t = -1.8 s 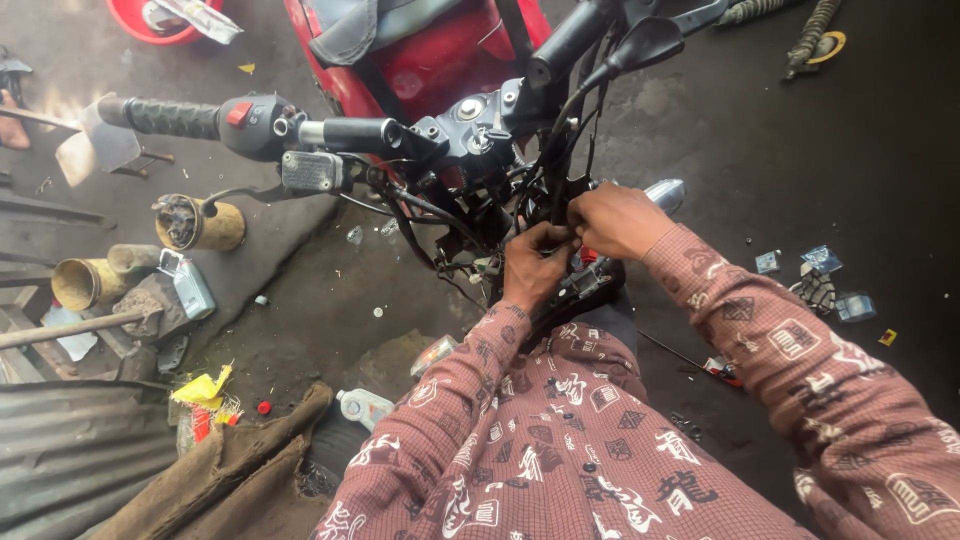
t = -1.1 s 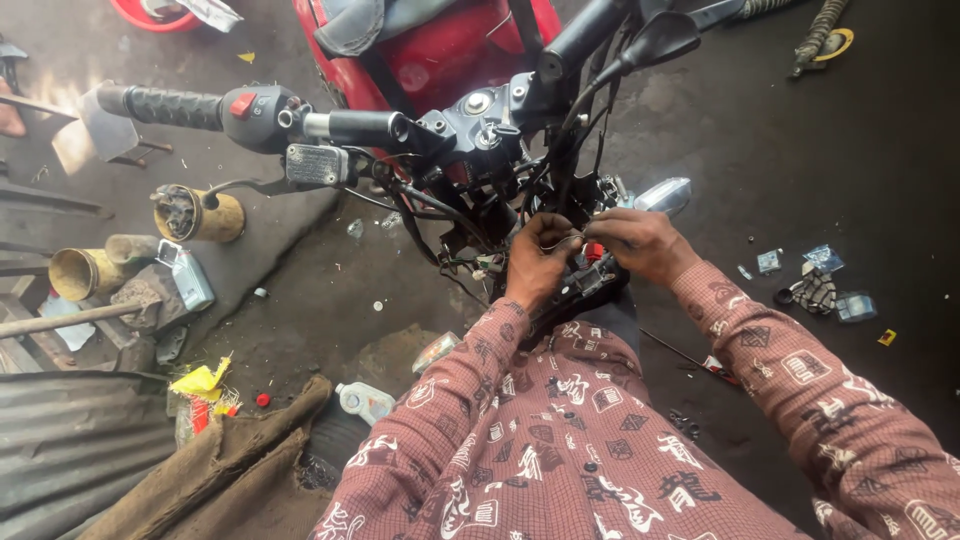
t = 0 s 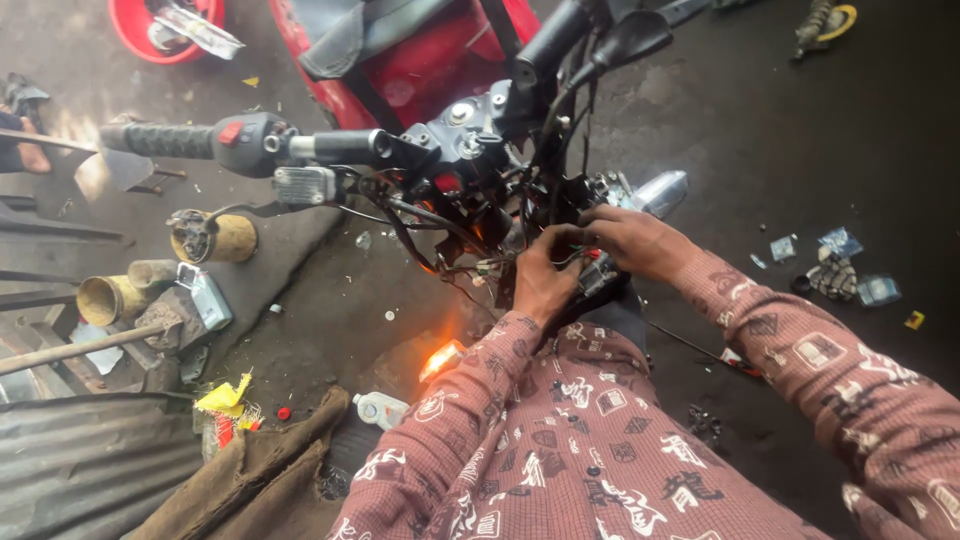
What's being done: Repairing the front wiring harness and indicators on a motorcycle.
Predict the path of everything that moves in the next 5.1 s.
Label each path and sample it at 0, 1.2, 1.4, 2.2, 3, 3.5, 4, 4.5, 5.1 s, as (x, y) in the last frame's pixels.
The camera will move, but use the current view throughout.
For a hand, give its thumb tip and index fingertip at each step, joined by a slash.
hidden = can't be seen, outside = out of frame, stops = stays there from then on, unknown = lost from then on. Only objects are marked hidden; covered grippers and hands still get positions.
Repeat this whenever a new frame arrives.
left hand: (585, 255)/(575, 230) (574, 245)/(577, 241) (574, 245)/(575, 241) (564, 246)/(561, 240) (562, 248)/(558, 245) (565, 253)/(565, 241) (563, 255)/(565, 244) (565, 254)/(564, 244) (552, 258)/(561, 240)
right hand: (597, 245)/(583, 231) (610, 241)/(587, 236) (608, 243)/(578, 236) (576, 235)/(579, 231) (586, 248)/(578, 231) (596, 257)/(583, 237) (590, 260)/(583, 241) (591, 251)/(581, 242) (580, 245)/(574, 237)

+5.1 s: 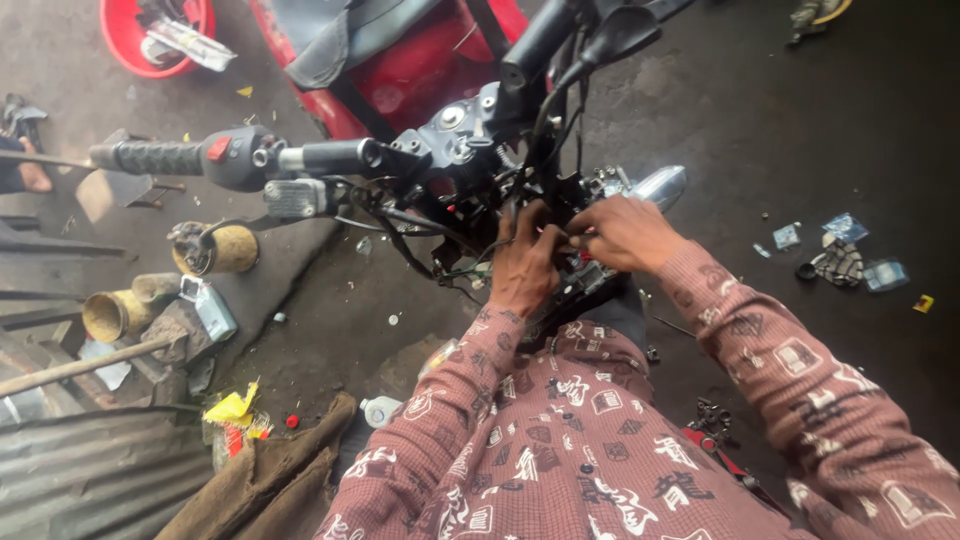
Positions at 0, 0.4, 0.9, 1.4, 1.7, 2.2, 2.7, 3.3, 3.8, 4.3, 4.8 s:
wiring harness with red and green connectors: (573, 246) (576, 245) (563, 248) (562, 247) (561, 248) (543, 241) stops
left hand: (549, 253)/(559, 234) (559, 248)/(561, 239) (558, 251)/(551, 244) (544, 256)/(547, 242) (548, 255)/(551, 242) (526, 325)/(535, 299) (395, 333)/(391, 321) (391, 346)/(386, 336) (393, 346)/(387, 336) (393, 345)/(389, 335) (401, 349)/(396, 339)
right hand: (578, 239)/(571, 232) (587, 241)/(581, 223) (572, 249)/(570, 233) (572, 245)/(569, 228) (570, 243)/(571, 237) (545, 15)/outside outside outside outside outside outside

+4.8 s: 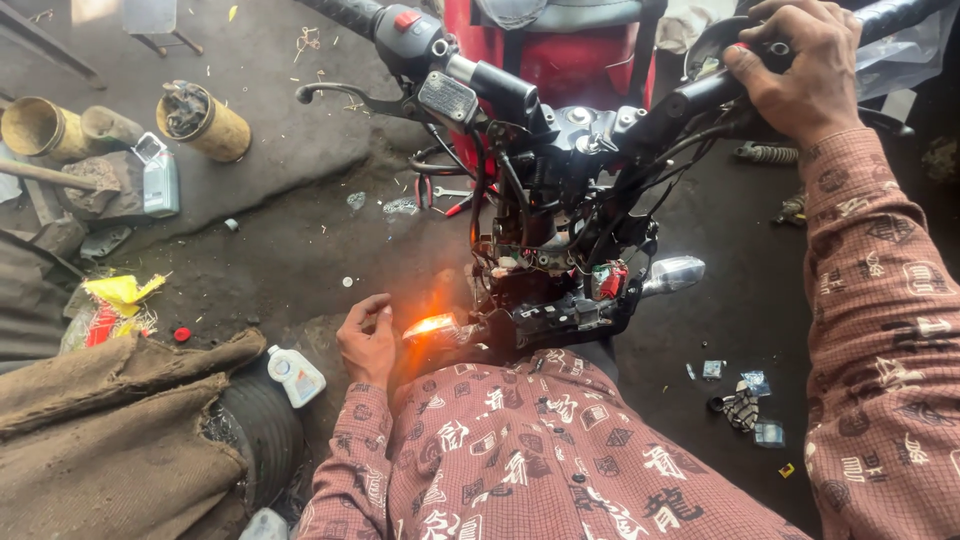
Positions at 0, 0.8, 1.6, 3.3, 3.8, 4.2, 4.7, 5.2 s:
right hand: (743, 61)/(753, 56) outside outside (772, 55)/(792, 53) (789, 16)/(803, 21) (795, 13)/(811, 25) (772, 25)/(801, 28) (780, 31)/(800, 35)

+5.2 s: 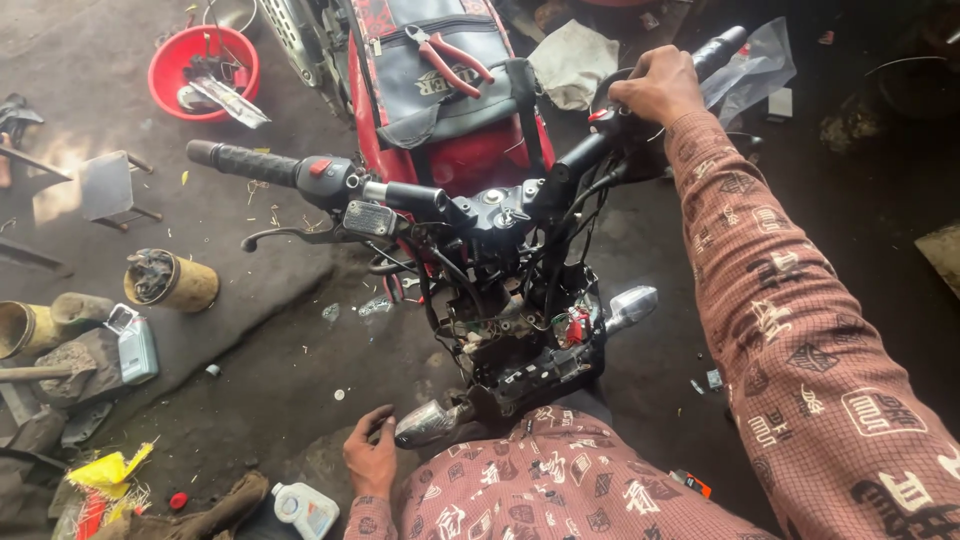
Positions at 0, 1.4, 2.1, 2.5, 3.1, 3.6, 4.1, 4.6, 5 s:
right hand: (615, 92)/(633, 90) (614, 85)/(625, 80) (592, 105)/(601, 99) (605, 93)/(616, 78) (657, 117)/(664, 92) (576, 337)/(575, 321) (580, 332)/(582, 319) (575, 329)/(571, 317) (579, 330)/(578, 302)

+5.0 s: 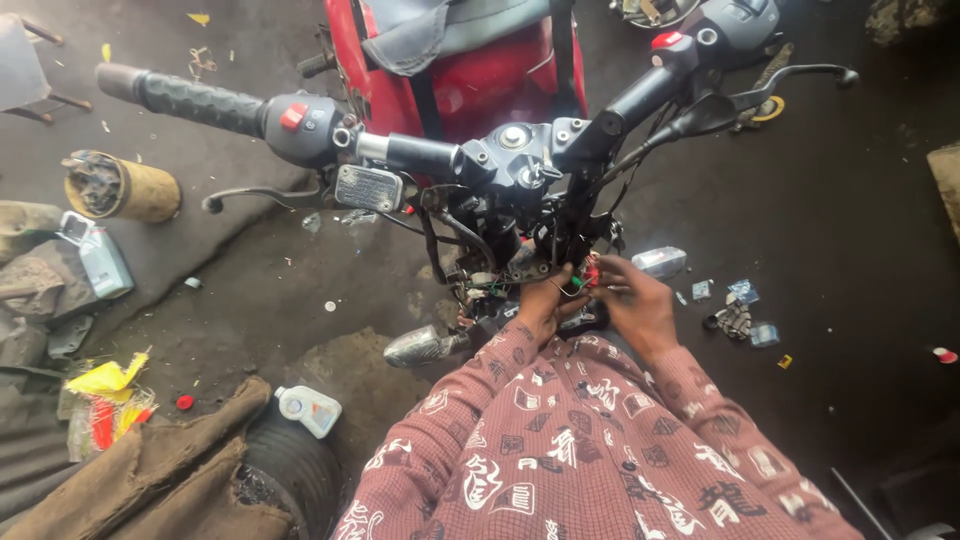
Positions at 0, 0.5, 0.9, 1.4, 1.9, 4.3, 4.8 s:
left hand: (569, 266)/(573, 270) (565, 272)/(572, 278) (547, 304)/(548, 298) (480, 320)/(477, 309) (491, 352)/(484, 342) unknown
right hand: (594, 292)/(596, 260) (613, 281)/(615, 268) (690, 177)/(704, 166) outside outside outside outside

